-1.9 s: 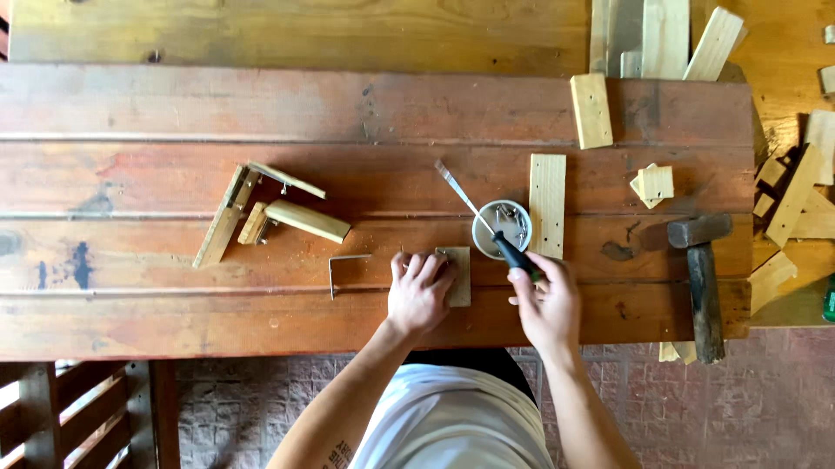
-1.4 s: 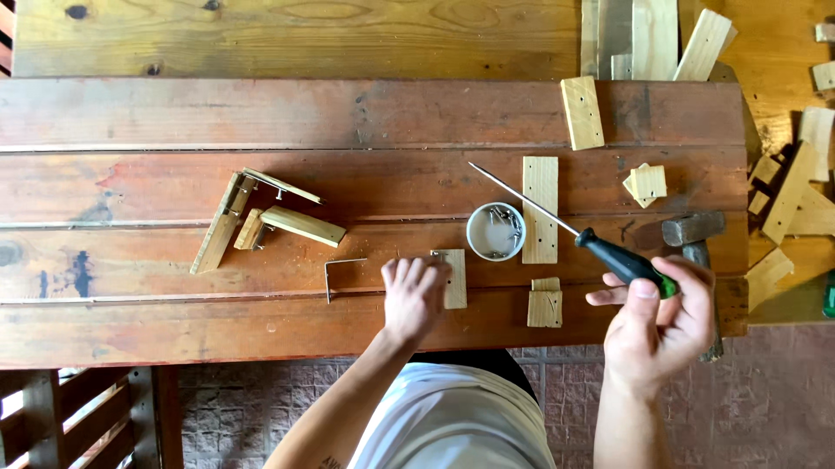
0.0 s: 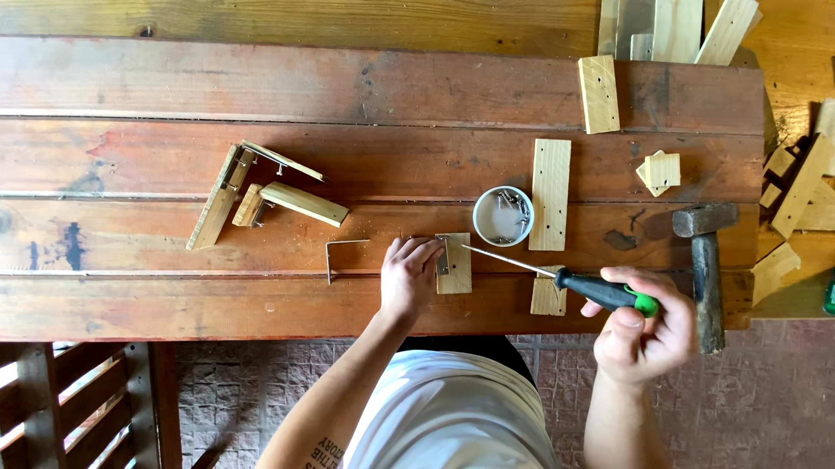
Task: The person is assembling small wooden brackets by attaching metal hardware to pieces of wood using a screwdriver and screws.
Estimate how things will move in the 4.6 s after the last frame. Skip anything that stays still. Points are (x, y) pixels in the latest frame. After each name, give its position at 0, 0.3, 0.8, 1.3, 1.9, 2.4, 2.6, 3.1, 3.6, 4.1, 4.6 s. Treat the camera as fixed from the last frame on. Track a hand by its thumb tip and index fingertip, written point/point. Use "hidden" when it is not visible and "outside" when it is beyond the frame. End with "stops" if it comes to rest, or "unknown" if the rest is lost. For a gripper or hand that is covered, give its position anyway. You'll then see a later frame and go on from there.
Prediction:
screwdriver with black and green handle: (561, 278) (563, 275) (542, 271) (517, 264) (518, 266) (508, 266) (510, 268) (500, 264) (497, 263) (482, 270) (483, 271)
right hand: (625, 311)/(630, 272) (623, 308)/(627, 269) (584, 301)/(594, 262) (535, 276)/(558, 247) (524, 285)/(559, 259) (535, 284)/(548, 254) (535, 286)/(548, 259) (546, 296)/(531, 272) (536, 283)/(532, 267) (505, 298)/(512, 294) (511, 303)/(498, 277)

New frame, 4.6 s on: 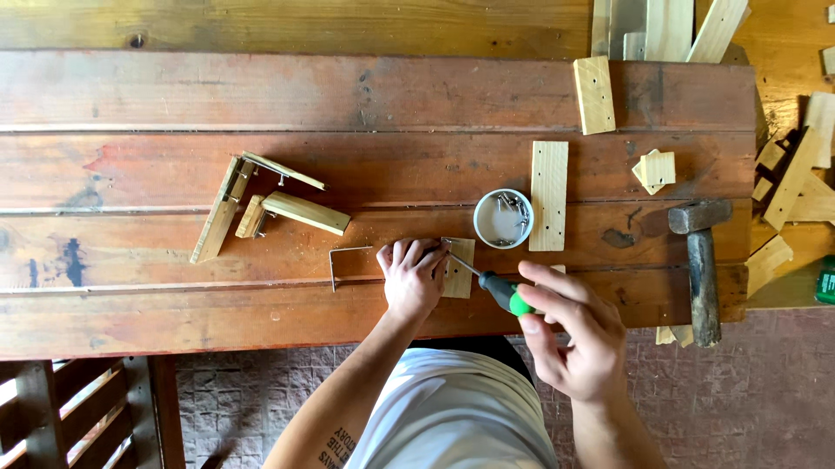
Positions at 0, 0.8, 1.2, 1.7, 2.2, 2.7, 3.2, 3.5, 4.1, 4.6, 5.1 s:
screwdriver with black and green handle: (491, 281) (480, 268) (489, 265) (495, 268) (499, 278) (519, 292) (543, 310) (548, 313) (556, 317) (541, 316) (521, 311)
left hand: (449, 254)/(451, 247) (449, 254)/(449, 252) (449, 254)/(448, 251) (447, 256)/(449, 251) (437, 263)/(440, 248) (410, 266)/(409, 255) (426, 274)/(432, 271) (431, 281)/(437, 275) (445, 278)/(444, 276) (450, 280)/(449, 278) (448, 283)/(451, 275)
right hand: (519, 313)/(506, 287) (463, 273)/(503, 267) (468, 262)/(521, 261) (455, 257)/(520, 267) (466, 277)/(515, 276) (493, 312)/(551, 294) (532, 330)/(586, 307) (542, 330)/(592, 312) (550, 332)/(600, 316) (532, 328)/(581, 311) (507, 324)/(551, 309)

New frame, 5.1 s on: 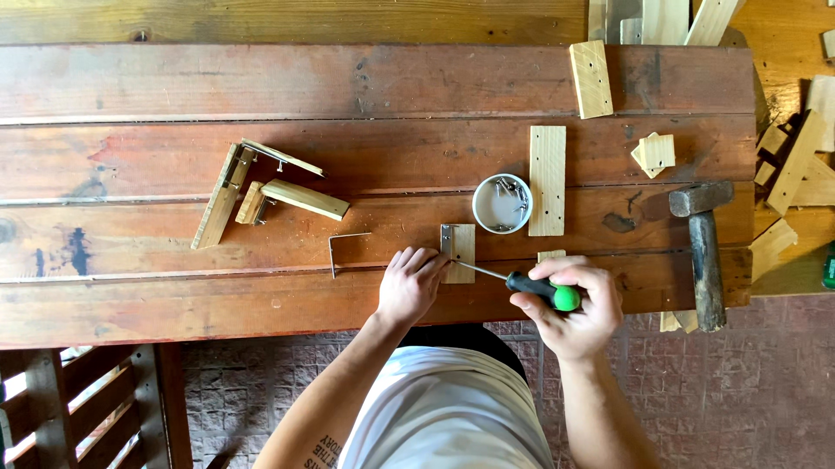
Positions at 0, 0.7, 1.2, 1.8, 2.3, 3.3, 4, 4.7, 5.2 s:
screwdriver with black and green handle: (517, 281) (528, 283) (522, 275) (500, 277) (510, 277) (534, 290) (506, 288) (514, 266) (514, 265)
right hand: (502, 294)/(547, 279) (518, 302)/(556, 276) (514, 289)/(544, 260) (521, 301)/(518, 281) (554, 296)/(533, 281) (579, 315)/(570, 300) (545, 327)/(529, 312) (559, 295)/(535, 279) (564, 284)/(542, 281)

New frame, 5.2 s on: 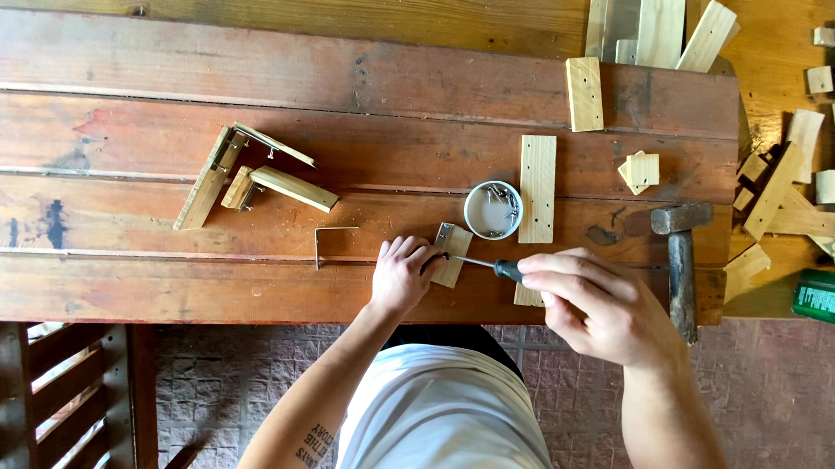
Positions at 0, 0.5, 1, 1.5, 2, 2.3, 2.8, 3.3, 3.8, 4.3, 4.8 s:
screwdriver with black and green handle: (498, 267) (499, 270) (515, 275) (512, 275) (494, 286) (505, 286) (507, 306) (516, 280) (499, 291) (512, 266) (502, 275)
left hand: (443, 260)/(438, 255) (441, 267)/(446, 254) (442, 263)/(447, 256) (445, 262)/(446, 256) (445, 263)/(448, 256) (449, 263)/(450, 256) stops
right hand: (545, 288)/(525, 284) (546, 285)/(524, 281) (559, 290)/(541, 284) (557, 290)/(538, 287) (530, 320)/(511, 307) (533, 316)/(527, 294) (524, 352)/(519, 339) (541, 306)/(534, 280) (501, 317)/(510, 293) (555, 281)/(536, 252) (550, 294)/(519, 264)

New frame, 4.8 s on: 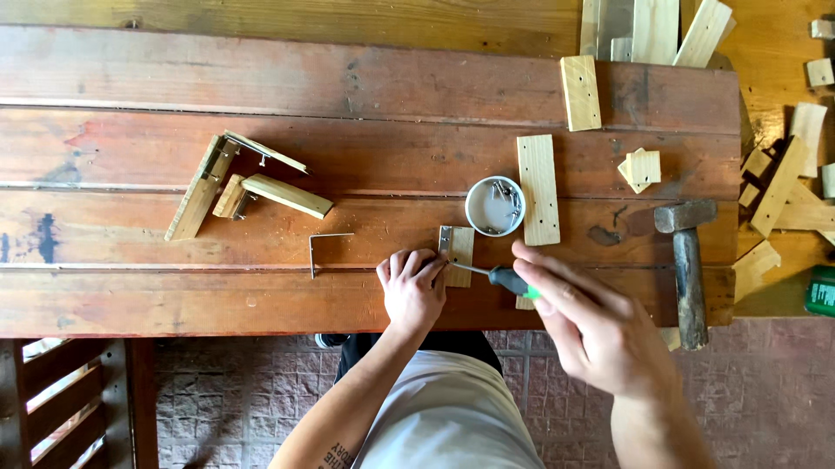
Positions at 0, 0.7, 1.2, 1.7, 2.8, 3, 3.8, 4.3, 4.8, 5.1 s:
screwdriver with black and green handle: (496, 276) (491, 293) (493, 292) (495, 296) (495, 258) (469, 247) (456, 223) stops
wooden block with metal angle bracket: (455, 257) (455, 256) (455, 254) (455, 256) (426, 248) (430, 236) (420, 218) (420, 218) (424, 217) (427, 221)
small wooden block with drilled holes: (524, 302) (524, 302) (524, 302) (524, 302) (524, 302) (524, 302) (443, 294) (431, 270) stops
left hand: (450, 264)/(451, 258) (446, 266)/(448, 257) (446, 267)/(449, 255) (447, 268)/(450, 256) (426, 242)/(431, 237) (429, 232)/(435, 228) (402, 276)/(407, 269) (438, 295)/(432, 276) (415, 250)/(404, 223) (416, 248)/(404, 215)
right hand: (547, 295)/(513, 264) (506, 326)/(514, 296) (507, 330)/(506, 292) (501, 328)/(525, 309) (507, 306)/(535, 302) (480, 294)/(501, 287) (428, 309)/(441, 284) (464, 289)/(468, 269) (448, 229)/(442, 224) (450, 245)/(456, 235)

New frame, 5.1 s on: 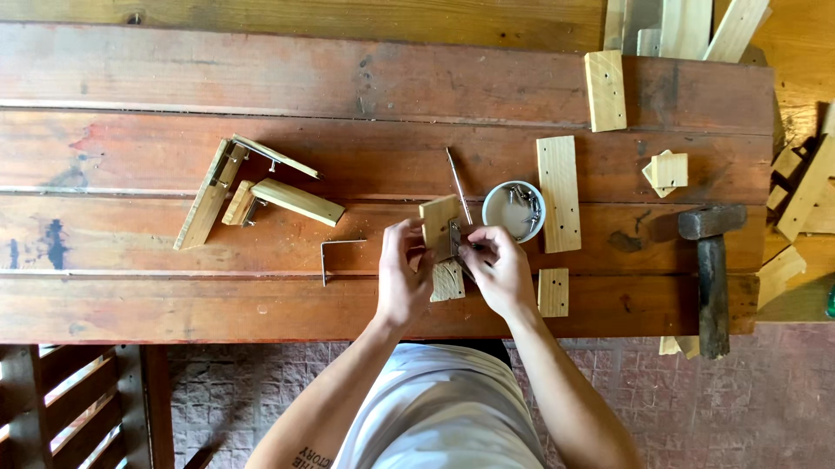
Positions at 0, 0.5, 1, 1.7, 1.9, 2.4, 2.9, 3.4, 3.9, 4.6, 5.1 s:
wooden block with metal angle bracket: (441, 228) (463, 253) (451, 264) (448, 261) stops
left hand: (430, 255)/(418, 221) (436, 272)/(437, 252) (452, 299)/(450, 295) (451, 302)/(460, 290) (450, 298)/(460, 288) (452, 296)/(472, 280) (452, 296)/(471, 281) (449, 299)/(464, 283) (458, 295)/(456, 291) stops
right hand: (465, 251)/(470, 241) (475, 267)/(469, 251) (467, 263)/(457, 254) (467, 266)/(460, 254) (493, 267)/(488, 253) (505, 213)/(514, 201) (500, 232)/(499, 222) (499, 232)/(499, 229) (472, 291)/(466, 298) stops

